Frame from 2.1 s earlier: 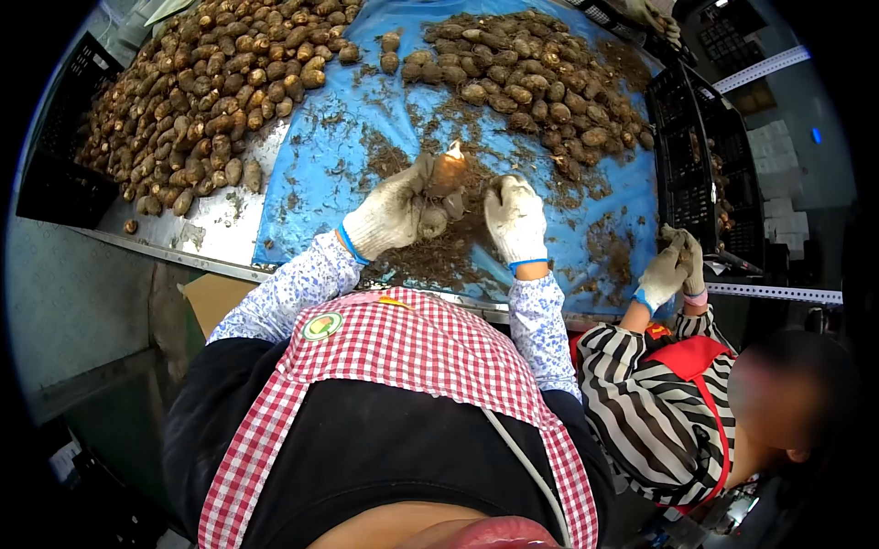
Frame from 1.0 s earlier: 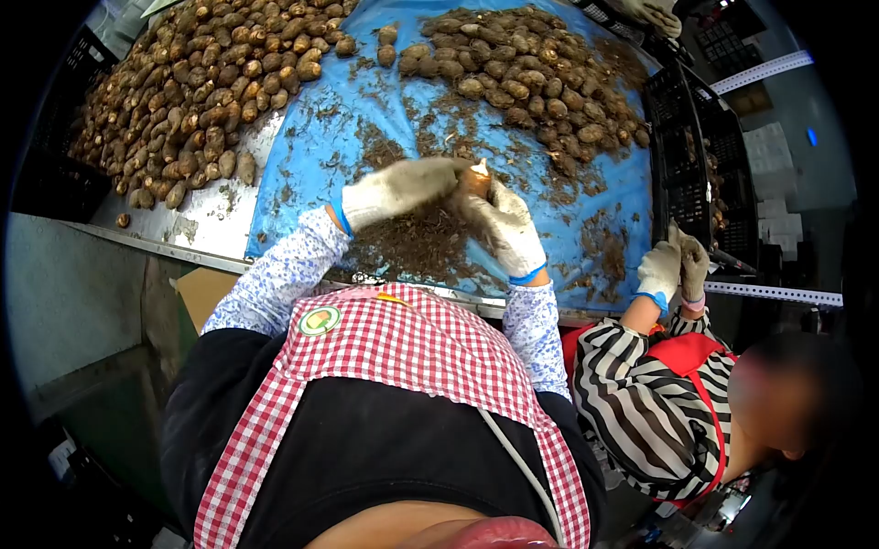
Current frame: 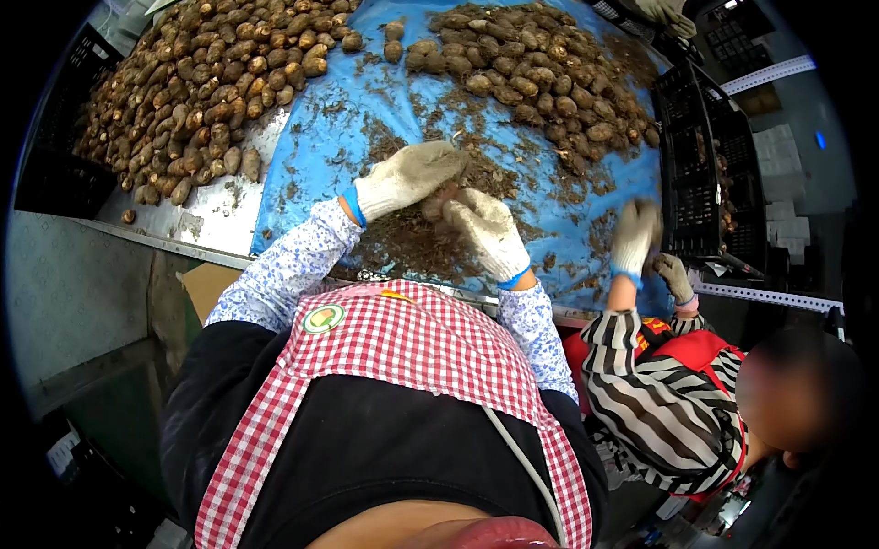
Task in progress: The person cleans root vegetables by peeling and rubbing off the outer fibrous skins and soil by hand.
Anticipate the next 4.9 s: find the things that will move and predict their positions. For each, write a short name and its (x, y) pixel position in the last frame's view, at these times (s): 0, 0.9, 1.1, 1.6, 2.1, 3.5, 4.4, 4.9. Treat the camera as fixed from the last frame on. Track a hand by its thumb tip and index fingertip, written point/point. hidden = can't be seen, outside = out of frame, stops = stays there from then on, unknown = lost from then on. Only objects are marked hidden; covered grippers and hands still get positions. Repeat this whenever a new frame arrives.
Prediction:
brown taro root with white tip: (441, 206) (463, 162) (470, 165) (468, 169) (462, 164) (443, 158) (444, 161) (289, 67)
left hand: (463, 165)/(457, 168) (450, 161)/(463, 145) (457, 159)/(469, 144) (448, 175)/(453, 152) (443, 148)/(470, 159) (423, 140)/(461, 155) (426, 140)/(472, 160) (262, 59)/(285, 51)
right hand: (450, 206)/(440, 201) (496, 181)/(491, 173) (491, 178)/(495, 157) (499, 171)/(504, 169) (476, 178)/(484, 185) (500, 171)/(505, 179) (497, 165)/(503, 173) (516, 176)/(515, 167)

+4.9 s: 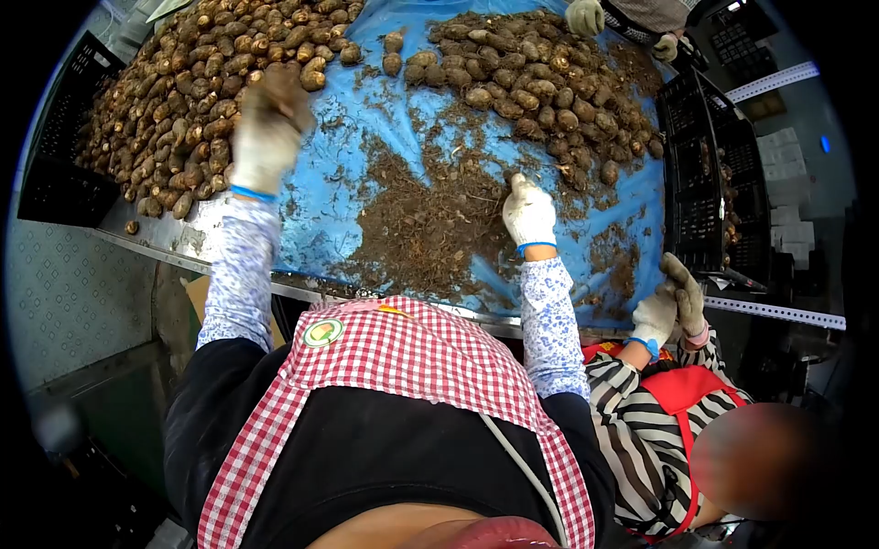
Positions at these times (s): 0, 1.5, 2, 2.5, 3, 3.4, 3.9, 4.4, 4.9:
round brown taro root: hidden hidden (465, 181) (444, 204) (448, 207) (445, 212) (460, 211) (444, 198) (441, 185)
left hand: (254, 81)/(276, 72) (462, 189)/(457, 166) (449, 198)/(449, 192) (429, 175)/(446, 197) (428, 187)/(454, 197) (428, 182)/(455, 199) (450, 219)/(454, 198) (438, 228)/(446, 194) (416, 172)/(443, 171)
right hand: (515, 194)/(514, 186) (474, 179)/(474, 172) (471, 189)/(478, 188) (474, 202)/(477, 190) (475, 204)/(483, 187) (454, 231)/(448, 224) (451, 232)/(473, 231) (461, 227)/(476, 229) (480, 207)/(489, 210)

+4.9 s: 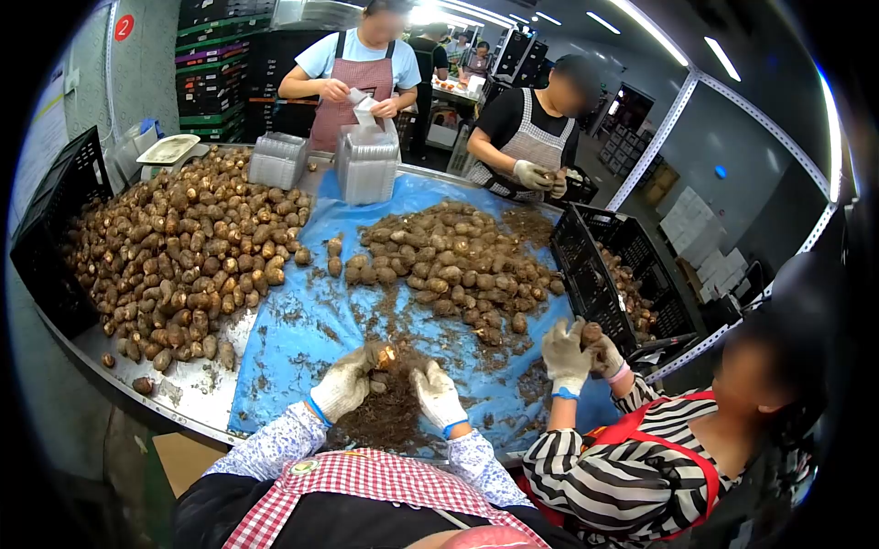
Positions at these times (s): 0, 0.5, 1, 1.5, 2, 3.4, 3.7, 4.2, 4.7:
round brown taro root: (383, 357) (392, 364) (403, 348) (396, 361) (407, 373) (393, 370) (394, 366) (386, 360) (378, 361)
left hand: (364, 349)/(383, 347) (394, 394)/(396, 353) (400, 367)/(407, 341) (386, 350)/(408, 341) (395, 371)/(407, 348) (395, 384)/(397, 342) (393, 372)/(401, 347) (380, 383)/(393, 351) (360, 350)/(391, 348)
right hand: (415, 370)/(422, 372) (417, 377)/(414, 371) (421, 357)/(419, 346) (434, 366)/(429, 357) (431, 350)/(432, 351) (432, 347)/(438, 352) (407, 371)/(412, 371) (412, 371)/(414, 370) (418, 364)/(415, 363)

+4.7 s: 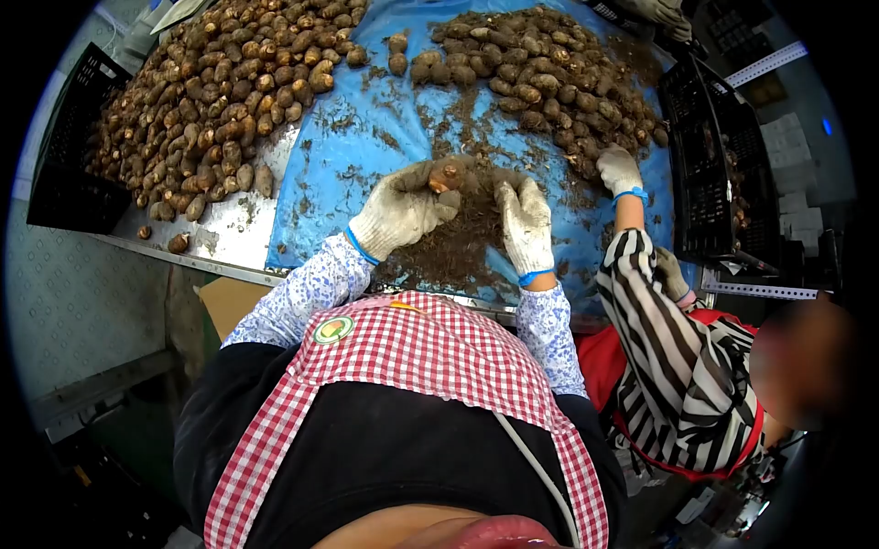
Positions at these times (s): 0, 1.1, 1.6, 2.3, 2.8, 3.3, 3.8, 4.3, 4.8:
round brown taro root: (446, 177) (396, 169) hidden hidden hidden hidden hidden hidden hidden
small oblong taro root: hidden hidden hidden (461, 140) (456, 153) (451, 168) (443, 180) (475, 205) (475, 202)
left hand: (422, 161)/(465, 161) (382, 144)/(399, 168) (265, 86)/(283, 75) (447, 157)/(448, 158) (445, 184)/(450, 171) (439, 144)/(467, 154) (427, 151)/(455, 160) (467, 193)/(473, 188) (445, 174)/(475, 185)
right hand: (499, 185)/(495, 184) (482, 165)/(496, 177) (518, 89)/(536, 103) (455, 164)/(456, 146) (446, 184)/(454, 179) (468, 180)/(472, 176) (483, 200)/(493, 174) (463, 213)/(481, 189) (470, 214)/(488, 180)

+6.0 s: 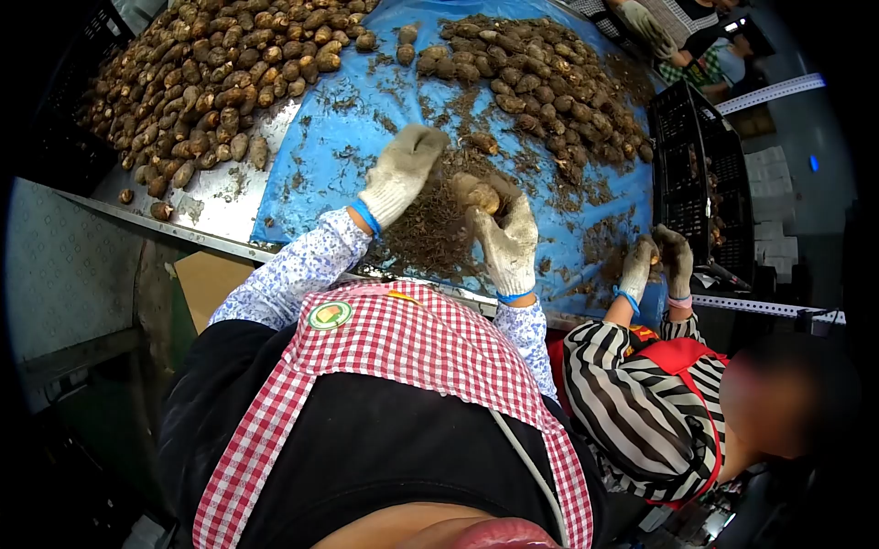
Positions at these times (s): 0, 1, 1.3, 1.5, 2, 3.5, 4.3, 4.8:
taro root with pale end: hidden hidden hidden hidden hidden hidden (463, 199) (493, 230)
left hand: (439, 149)/(442, 143) (471, 182)/(473, 171) (468, 194)/(473, 175) (459, 190)/(468, 169) (445, 162)/(450, 164) (458, 184)/(458, 187) (449, 163)/(450, 186) (491, 197)/(499, 206)
right hand: (472, 210)/(492, 182) (479, 199)/(488, 181) (482, 187)/(488, 186) (502, 174)/(499, 183) (462, 203)/(472, 178) (469, 190)/(476, 190) (463, 215)/(470, 210) (520, 232)/(515, 216)

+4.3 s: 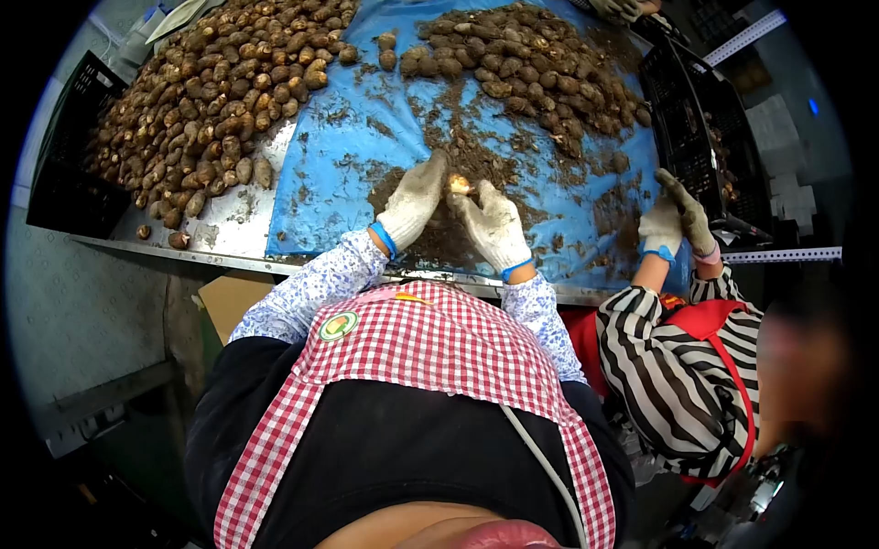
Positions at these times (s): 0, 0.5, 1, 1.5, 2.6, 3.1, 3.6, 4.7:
taro root with pale end: (457, 185) (492, 211) (513, 219) (471, 222) (414, 181) (406, 163) (411, 163) (386, 158)
left hand: (437, 152)/(445, 175) (483, 177)/(495, 187) (501, 187)/(525, 199) (463, 204)/(485, 220) (399, 162)/(421, 173) (389, 150)/(408, 150) (393, 149)/(417, 153) (366, 147)/(393, 142)
right hand: (458, 200)/(466, 195) (520, 209)/(514, 195) (532, 232)/(530, 224) (510, 232)/(509, 228) (425, 198)/(432, 201) (420, 173)/(423, 175) (406, 180)/(423, 175) (427, 165)/(424, 163)

